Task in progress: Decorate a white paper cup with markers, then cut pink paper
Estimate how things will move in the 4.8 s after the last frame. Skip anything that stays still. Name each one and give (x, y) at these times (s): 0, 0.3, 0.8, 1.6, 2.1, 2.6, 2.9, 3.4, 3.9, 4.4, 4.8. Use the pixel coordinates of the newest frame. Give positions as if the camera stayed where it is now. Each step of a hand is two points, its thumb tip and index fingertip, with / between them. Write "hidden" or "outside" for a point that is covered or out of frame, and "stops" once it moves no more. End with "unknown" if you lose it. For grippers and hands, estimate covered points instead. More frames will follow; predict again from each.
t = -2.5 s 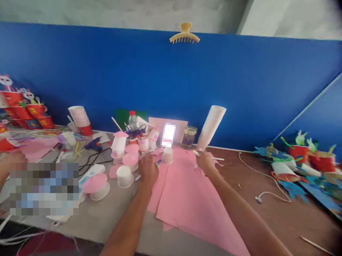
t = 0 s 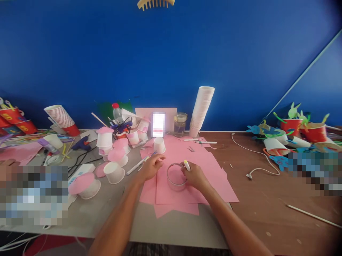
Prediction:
white marker with yellow end: (188, 166) (177, 174) (175, 178) (175, 182) (176, 182) (178, 212) (175, 194) (171, 192) stops
metal ring: (177, 176) (172, 185) (168, 188) (173, 178) (172, 179) (172, 206) (171, 189) (168, 188) (167, 189) stops
left hand: (163, 161)/(167, 158) (160, 168)/(166, 166) (161, 168)/(166, 167) (158, 166)/(166, 167) (159, 167)/(165, 167) (159, 167)/(166, 167) (161, 168)/(166, 168) (165, 175)/(166, 168) (162, 172)/(166, 168) stops
right hand: (183, 168)/(180, 169) (180, 175)/(175, 179) (174, 181)/(170, 175) (173, 188)/(171, 172) (175, 188)/(170, 168) (177, 219)/(168, 194) (175, 199)/(169, 181) (171, 202)/(166, 179) stops

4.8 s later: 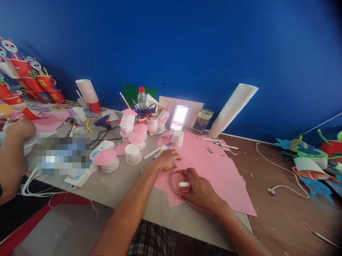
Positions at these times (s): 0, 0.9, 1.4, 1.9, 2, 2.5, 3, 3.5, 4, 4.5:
white marker with yellow end: (185, 184) (185, 183) (185, 184) (185, 183) (187, 183) (195, 179) (201, 165) (183, 155) (182, 149) (184, 148)
left hand: (176, 166)/(181, 161) (176, 167)/(180, 161) (176, 166)/(181, 161) (181, 175)/(182, 161) (180, 175)/(182, 161) (180, 175)/(182, 162) (189, 164)/(193, 157) (181, 148)/(185, 152) (188, 154)/(191, 158) (188, 150)/(189, 158)
right hand: (184, 192)/(181, 173) (183, 192)/(182, 175) (183, 194)/(182, 173) (183, 194)/(181, 174) (183, 195)/(182, 173) (187, 187)/(188, 167) (200, 170)/(195, 172) (188, 164)/(184, 171) (192, 157)/(190, 165) (192, 159)/(191, 173)

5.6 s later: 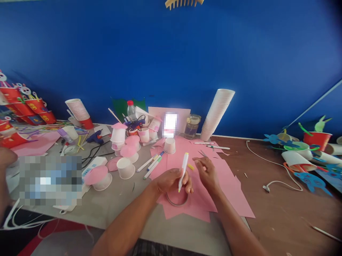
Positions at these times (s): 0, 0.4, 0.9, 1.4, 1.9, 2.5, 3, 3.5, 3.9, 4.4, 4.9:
white marker with yellow end: (183, 171) (190, 178) (209, 158) (188, 139) (192, 138) (203, 156) (204, 158) (218, 157) (211, 168) (202, 175) (202, 176)
white paper cup: (170, 146) (170, 146) (170, 146) (170, 146) (177, 145) (188, 166) (188, 167) (178, 155) stops
left hand: (181, 169)/(183, 184) (187, 174)/(191, 195) (163, 148)/(164, 154) (152, 146)/(154, 153) (155, 147)/(156, 148) (177, 168)/(188, 159) (187, 178)/(189, 159) (170, 152)/(177, 154) (169, 150)/(180, 153) (174, 155)/(183, 153) (184, 165)/(185, 156)
right hand: (196, 160)/(192, 160) (193, 170)/(188, 174) (205, 157)/(205, 157) (173, 149)/(178, 139) (182, 143)/(187, 134) (199, 164)/(198, 152) (197, 168)/(199, 153) (233, 160)/(218, 152) (205, 167)/(201, 162) (196, 171)/(194, 160) (195, 171)/(194, 160)

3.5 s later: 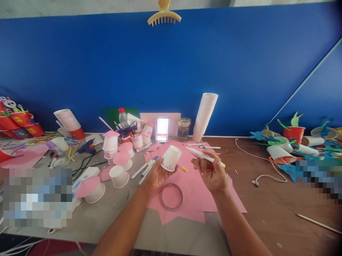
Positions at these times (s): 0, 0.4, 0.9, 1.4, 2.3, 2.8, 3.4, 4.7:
white marker with yellow end: (206, 157) (200, 169) (193, 177) (193, 177) (200, 173) (200, 169) (204, 166) (194, 179)
white paper cup: (171, 159) (170, 157) (172, 157) (172, 158) (172, 158) (167, 154) (151, 155) (171, 155)
left hand: (162, 156)/(170, 158) (161, 155)/(173, 156) (167, 159)/(175, 157) (176, 168)/(177, 159) (176, 168)/(174, 156) (164, 160)/(170, 153) (156, 162)/(161, 150) (176, 166)/(170, 156)
right hand: (219, 159)/(205, 153) (195, 168)/(191, 164) (187, 173)/(184, 162) (186, 174)/(184, 163) (191, 168)/(188, 166) (197, 166)/(191, 160) (200, 162)/(194, 158) (184, 172)/(180, 166)

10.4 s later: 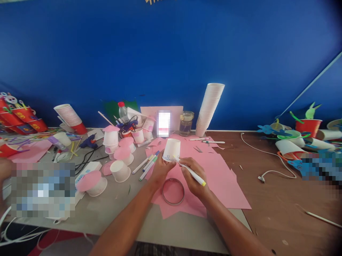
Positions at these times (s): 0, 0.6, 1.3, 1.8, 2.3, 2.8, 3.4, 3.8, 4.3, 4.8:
white marker with yellow end: (193, 174) (195, 172) (199, 169) (195, 172) stops
right hand: (184, 167)/(179, 164) (186, 165)/(181, 162) (191, 164)/(187, 160) (187, 165)/(182, 161) (187, 165)/(181, 161) (186, 164)/(181, 161) (185, 165)/(179, 161) stops

